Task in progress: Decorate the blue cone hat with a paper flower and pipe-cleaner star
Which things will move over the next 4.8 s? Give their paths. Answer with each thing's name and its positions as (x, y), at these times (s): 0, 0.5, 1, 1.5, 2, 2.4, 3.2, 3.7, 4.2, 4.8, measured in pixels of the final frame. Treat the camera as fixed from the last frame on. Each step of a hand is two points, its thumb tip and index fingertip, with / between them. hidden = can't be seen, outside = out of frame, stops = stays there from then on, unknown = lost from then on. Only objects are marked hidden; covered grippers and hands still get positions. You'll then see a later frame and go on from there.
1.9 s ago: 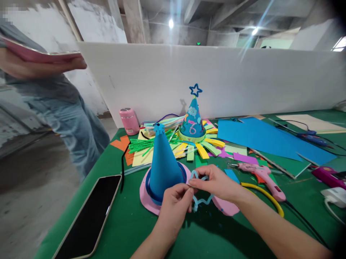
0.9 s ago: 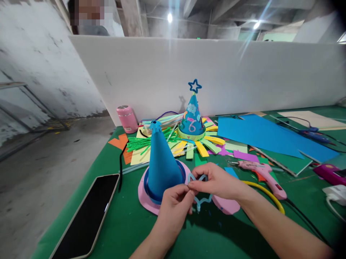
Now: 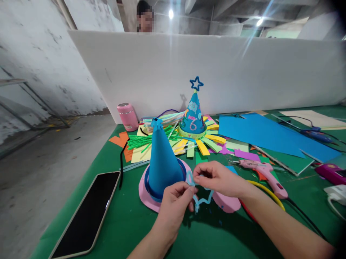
light blue pipe-cleaner star: (199, 191) (197, 190) (199, 184) (196, 177) (196, 169) (198, 175) (192, 179) (194, 182) (194, 185) (194, 183)
left hand: (197, 187)/(197, 196) (193, 182)/(194, 190) (199, 185)/(206, 196) (203, 190)/(208, 200) (197, 185)/(201, 199) (203, 190)/(204, 198) (193, 181)/(199, 184) (190, 180)/(193, 187) (191, 183)/(195, 188) (190, 182)/(196, 187)
right hand: (196, 180)/(198, 185) (201, 166)/(196, 173) (202, 167)/(204, 178) (192, 185)/(192, 192) (195, 176)/(195, 180) (194, 160)/(196, 170) (190, 167)/(194, 177) (188, 169)/(192, 178) (184, 177)/(191, 181) (189, 169)/(190, 176)

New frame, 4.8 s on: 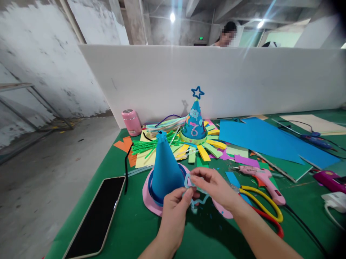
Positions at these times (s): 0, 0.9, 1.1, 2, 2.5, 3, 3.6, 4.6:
light blue pipe-cleaner star: (196, 191) (196, 194) (197, 195) (199, 202) (199, 202) (203, 199) (203, 201) (204, 208)
left hand: (193, 190)/(198, 195) (193, 188)/(196, 195) (192, 188)/(196, 194) (191, 188)/(192, 195) (191, 187)/(191, 193) (191, 187)/(192, 191) (194, 188)/(195, 195) (196, 193)/(196, 202)
right hand: (191, 178)/(193, 185) (192, 183)/(194, 189) (193, 183)/(196, 191) (198, 193)/(200, 198) (199, 195)/(201, 200) (202, 178)/(198, 185) (199, 187)/(201, 193) (195, 187)/(198, 195)

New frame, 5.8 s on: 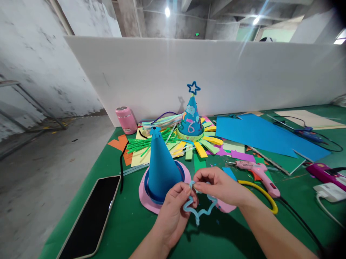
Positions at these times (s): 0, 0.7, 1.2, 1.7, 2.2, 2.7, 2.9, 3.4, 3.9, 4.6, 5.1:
light blue pipe-cleaner star: (199, 201) (196, 186) (199, 200) (193, 206) (183, 197) (179, 191) (178, 190) (182, 184) (183, 180) (188, 193) (186, 193)
left hand: (190, 187)/(191, 198) (186, 182)/(192, 183) (195, 197)/(196, 205) (188, 202)/(191, 202) (181, 195)/(182, 202) (187, 200)/(189, 205) (186, 201)/(189, 208) (186, 201)/(187, 201) (186, 201)/(190, 203) (195, 206)/(199, 211) (191, 203)/(195, 205)
right hand: (193, 186)/(197, 191) (201, 181)/(206, 190) (192, 185)/(189, 184) (178, 197)/(182, 200) (191, 188)/(198, 196) (191, 179)/(194, 192) (188, 185)/(188, 188) (193, 179)/(196, 186) (182, 194)/(181, 197) (190, 182)/(193, 194) (187, 184)/(190, 197)

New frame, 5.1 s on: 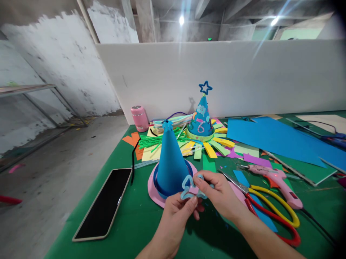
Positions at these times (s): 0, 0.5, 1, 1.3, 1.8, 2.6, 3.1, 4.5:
light blue pipe-cleaner star: (194, 188) (192, 182) (189, 179) (199, 136) (175, 98) (203, 177) (198, 177) (184, 172)
pink hot glue gun: (275, 178) (275, 178) (275, 178) (275, 178) (275, 178) (275, 178) hidden (273, 194)
left hand: (199, 198)/(203, 201) (196, 194)/(201, 201) (197, 192)/(200, 197) (188, 197)/(190, 192) (158, 143)/(152, 138) (206, 184)/(207, 198) (200, 183)/(199, 195) (190, 179)/(191, 188)
right hand: (196, 178)/(198, 191) (204, 172)/(195, 166) (196, 190)/(194, 195) (201, 149)/(200, 151) (178, 112)/(177, 116) (278, 180)/(279, 175) unknown

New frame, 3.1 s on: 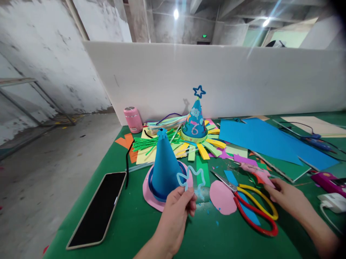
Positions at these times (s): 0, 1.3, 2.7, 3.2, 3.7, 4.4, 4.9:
light blue pipe-cleaner star: (191, 181) (179, 178) (215, 202) (212, 204) (193, 199) (192, 196) (199, 195)
pink hot glue gun: hidden (258, 195) hidden hidden hidden (248, 183) (242, 185)
left hand: (194, 188)/(193, 199) (184, 185)/(185, 193) (210, 207)/(218, 211) (207, 212)/(212, 223) (197, 208)/(210, 211) (196, 203)/(204, 208) (204, 205)/(208, 214)

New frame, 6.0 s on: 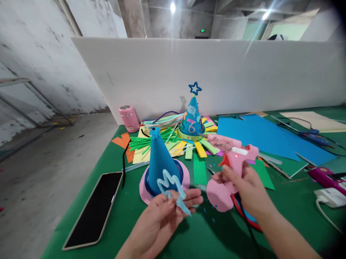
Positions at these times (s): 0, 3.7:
light blue pipe-cleaner star: (173, 189) (166, 183)
left hand: (178, 196)/(190, 196) (169, 188)/(172, 199)

